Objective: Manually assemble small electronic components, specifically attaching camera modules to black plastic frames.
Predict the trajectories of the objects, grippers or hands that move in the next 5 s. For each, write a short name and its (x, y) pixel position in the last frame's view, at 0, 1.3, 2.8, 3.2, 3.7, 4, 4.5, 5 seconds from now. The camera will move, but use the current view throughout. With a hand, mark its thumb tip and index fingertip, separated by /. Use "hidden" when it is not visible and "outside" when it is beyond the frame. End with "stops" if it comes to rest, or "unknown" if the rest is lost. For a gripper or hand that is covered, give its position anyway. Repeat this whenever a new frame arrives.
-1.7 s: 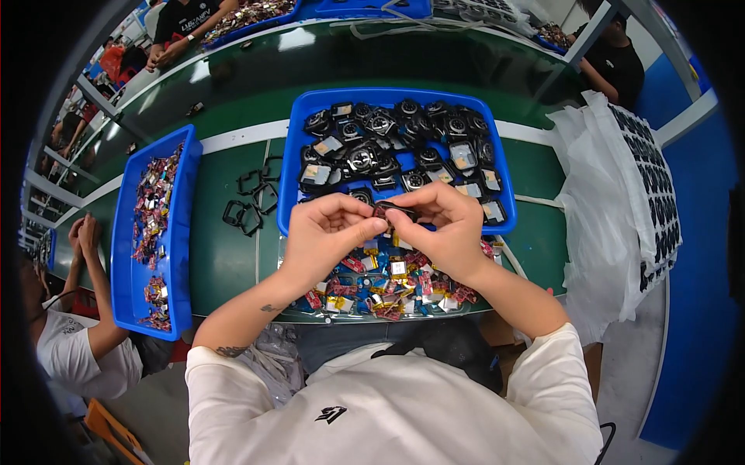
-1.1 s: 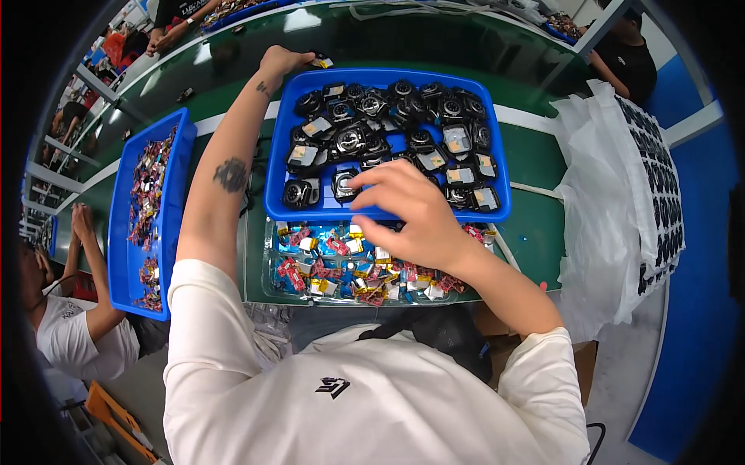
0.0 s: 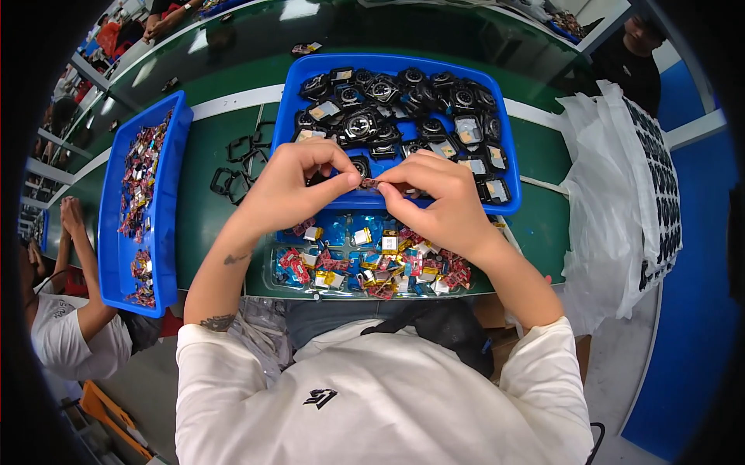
red camera circuit board with battery: (367, 183) (346, 184) (341, 185) (343, 186) (353, 188) (354, 189) (386, 174) (384, 181)
black plastic frame: hidden hidden (425, 135) (380, 183) (378, 183) (380, 187) (404, 169) (400, 173)
left hand: (355, 181)/(354, 180) (370, 186)/(371, 186) (370, 190)/(371, 191) (364, 188)/(365, 183) (364, 187)/(362, 181) (364, 189)/(364, 182) (370, 183)/(367, 170) (371, 190)/(367, 182)
right hand: (386, 193)/(385, 184) (400, 182)/(390, 168) (444, 128)/(438, 127) (384, 188)/(373, 159) (380, 189)/(370, 166) (383, 183)/(372, 165) (405, 161)/(402, 147) (393, 176)/(395, 163)

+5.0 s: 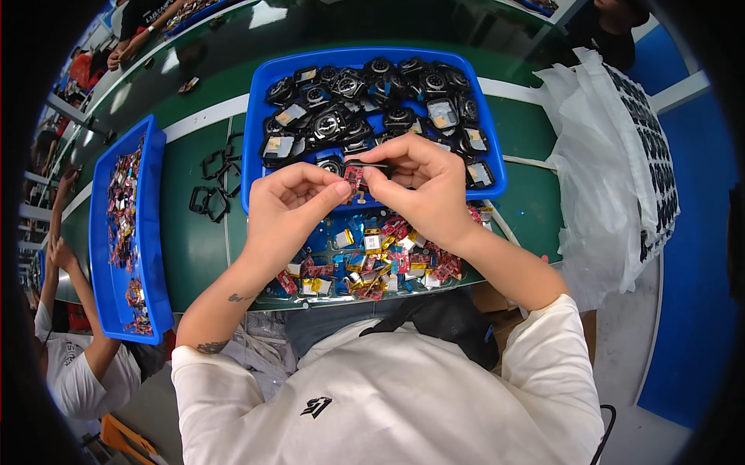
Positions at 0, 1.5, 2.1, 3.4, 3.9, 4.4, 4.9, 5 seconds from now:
red camera circuit board with battery: (355, 180) (189, 86) stops
black plastic frame: (371, 170) (189, 86) stops
red camera circuit board with battery: hidden hidden hidden (340, 193) (337, 185) (325, 190) (318, 196) (315, 197)
left hand: (346, 189)/(343, 182) (315, 79)/(309, 85) (326, 183)/(325, 161) (332, 189)/(330, 164) (345, 198)/(338, 172) (338, 191)/(340, 177) (344, 202)/(344, 192) (344, 202)/(344, 194)
right hand: (368, 173)/(368, 159) (343, 268)/(354, 254) (351, 242)/(350, 234) (356, 210)/(355, 189) (359, 192)/(352, 173) (362, 179)/(355, 166) (363, 182)/(367, 186) (362, 180)/(363, 188)

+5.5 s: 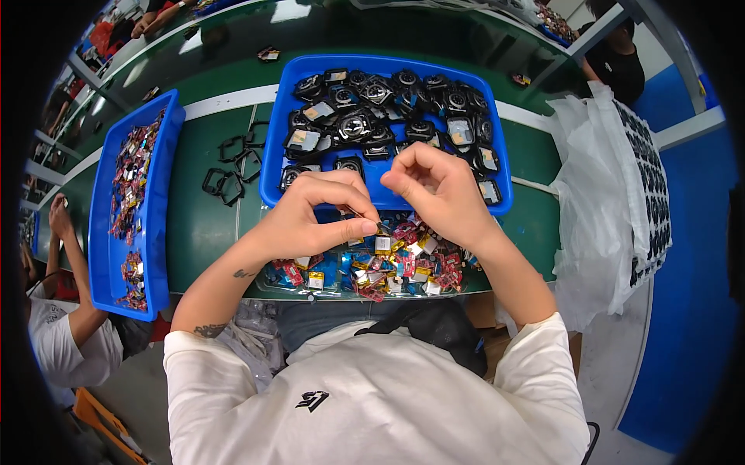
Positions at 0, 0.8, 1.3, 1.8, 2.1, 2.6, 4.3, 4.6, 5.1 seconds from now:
red camera circuit board with battery: (353, 216) (310, 231) (325, 197) (345, 193) (349, 194) (378, 186) outside stops
black plastic frame: hidden (366, 148) (392, 180) (382, 191) (386, 191) (396, 184) outside stops
red camera circuit board with battery: hidden hidden hidden hidden hidden hidden hidden (377, 239) (393, 202)
left hand: (372, 230)/(373, 223) (378, 221)/(375, 215) (363, 191)/(363, 190) (364, 192)/(366, 190) (364, 191)/(367, 192) (368, 196)/(370, 179) (311, 42)/(301, 47) (337, 79)/(338, 73) (381, 222)/(384, 188)
right hand: (388, 179)/(393, 180) (368, 152)/(362, 138) (405, 173)/(394, 147) (382, 198)/(374, 175) (381, 194)/(375, 173) (398, 183)/(395, 167) (379, 230)/(384, 222) (384, 241)/(382, 231) (413, 176)/(413, 168)

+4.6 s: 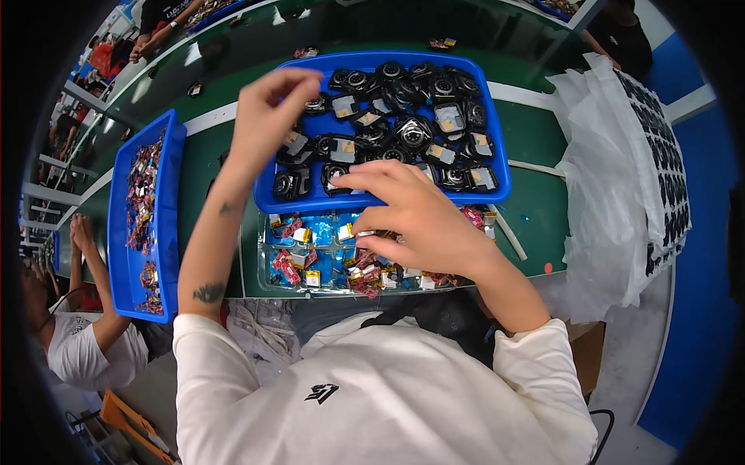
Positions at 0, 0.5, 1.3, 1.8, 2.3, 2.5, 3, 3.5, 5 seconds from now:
red camera circuit board with battery: (365, 236) (376, 199) outside hidden (392, 76) (387, 75) hidden hidden hidden
left hand: (316, 83)/(318, 76) (368, 219)/(366, 185) outside unknown
right hand: (373, 238)/(370, 228) (392, 171)/(395, 162) (371, 218)/(375, 163) (373, 206)/(370, 186) (371, 199)/(369, 186) (368, 205)/(368, 192) (367, 213)/(370, 201) (388, 174)/(383, 170) (376, 203)/(381, 194)

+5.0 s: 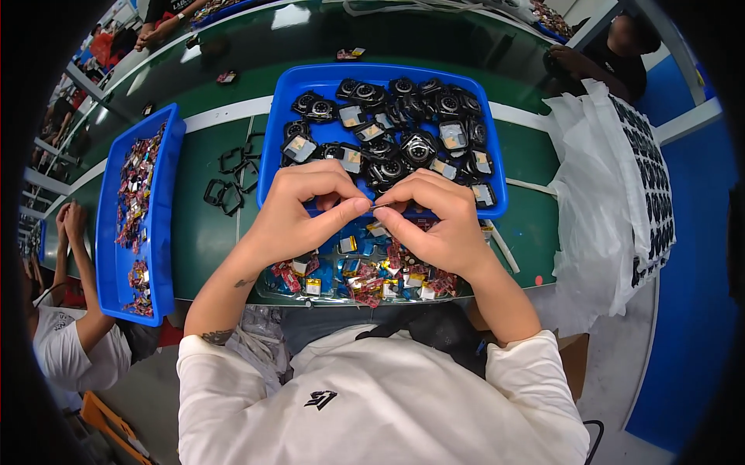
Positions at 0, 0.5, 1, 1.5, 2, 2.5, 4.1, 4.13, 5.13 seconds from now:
red camera circuit board with battery: (372, 208) (374, 208) (359, 210) (344, 210) (337, 210) (339, 212) (335, 208) (336, 208) (349, 212)
left hand: (363, 203)/(361, 202) (365, 214)/(363, 199) (367, 217)/(365, 199) (367, 220)/(366, 212) (362, 216)/(362, 212) (364, 217)/(368, 210) (360, 208)/(361, 204) stops
right hand: (384, 212)/(389, 203) (386, 216)/(386, 204) (388, 205)/(380, 189) (385, 220)/(388, 202) (393, 207)/(389, 204) (392, 217)/(388, 213) (375, 220)/(365, 181) stops

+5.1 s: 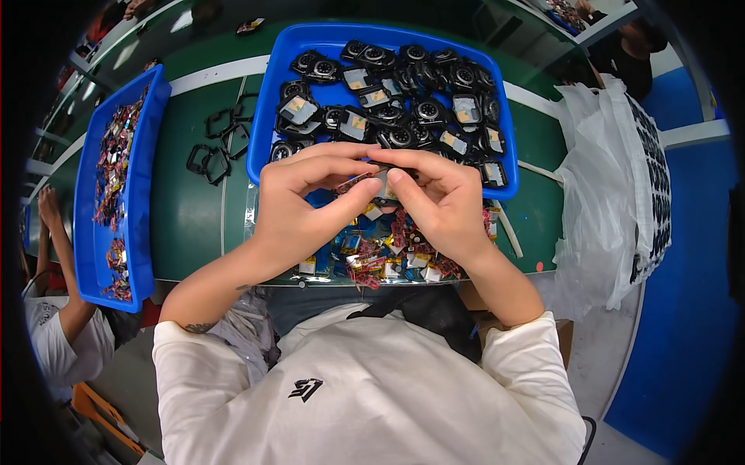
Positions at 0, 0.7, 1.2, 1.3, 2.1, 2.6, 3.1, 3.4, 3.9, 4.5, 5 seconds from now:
red camera circuit board with battery: (353, 184) (378, 178) (380, 162) (384, 160) (382, 18) stops
black plastic frame: (390, 184) (398, 174) (402, 170) (405, 168) (386, 20) stops
red camera circuit board with battery: hidden hidden hidden hidden hidden (377, 192) (366, 211) (368, 215) (377, 200) (353, 190) (334, 189)
left hand: (370, 183)/(370, 173) (364, 181)/(359, 173) (373, 176)/(369, 160) (378, 174)/(375, 161) (369, 12)/(342, 25) (359, 177)/(364, 168) (355, 206)/(364, 193) (357, 209)/(355, 198) (361, 203)/(355, 187) (354, 203)/(340, 193) (361, 208)/(360, 197)
right hand: (390, 176)/(374, 153) (390, 177)/(379, 151) (394, 172)/(387, 148) (400, 172)/(391, 142) (395, 180)/(397, 170) (386, 201)/(387, 161) (380, 216)/(379, 178) (381, 215)/(379, 186) (386, 205)/(375, 185) (392, 189)/(387, 165) (391, 197)/(385, 181)

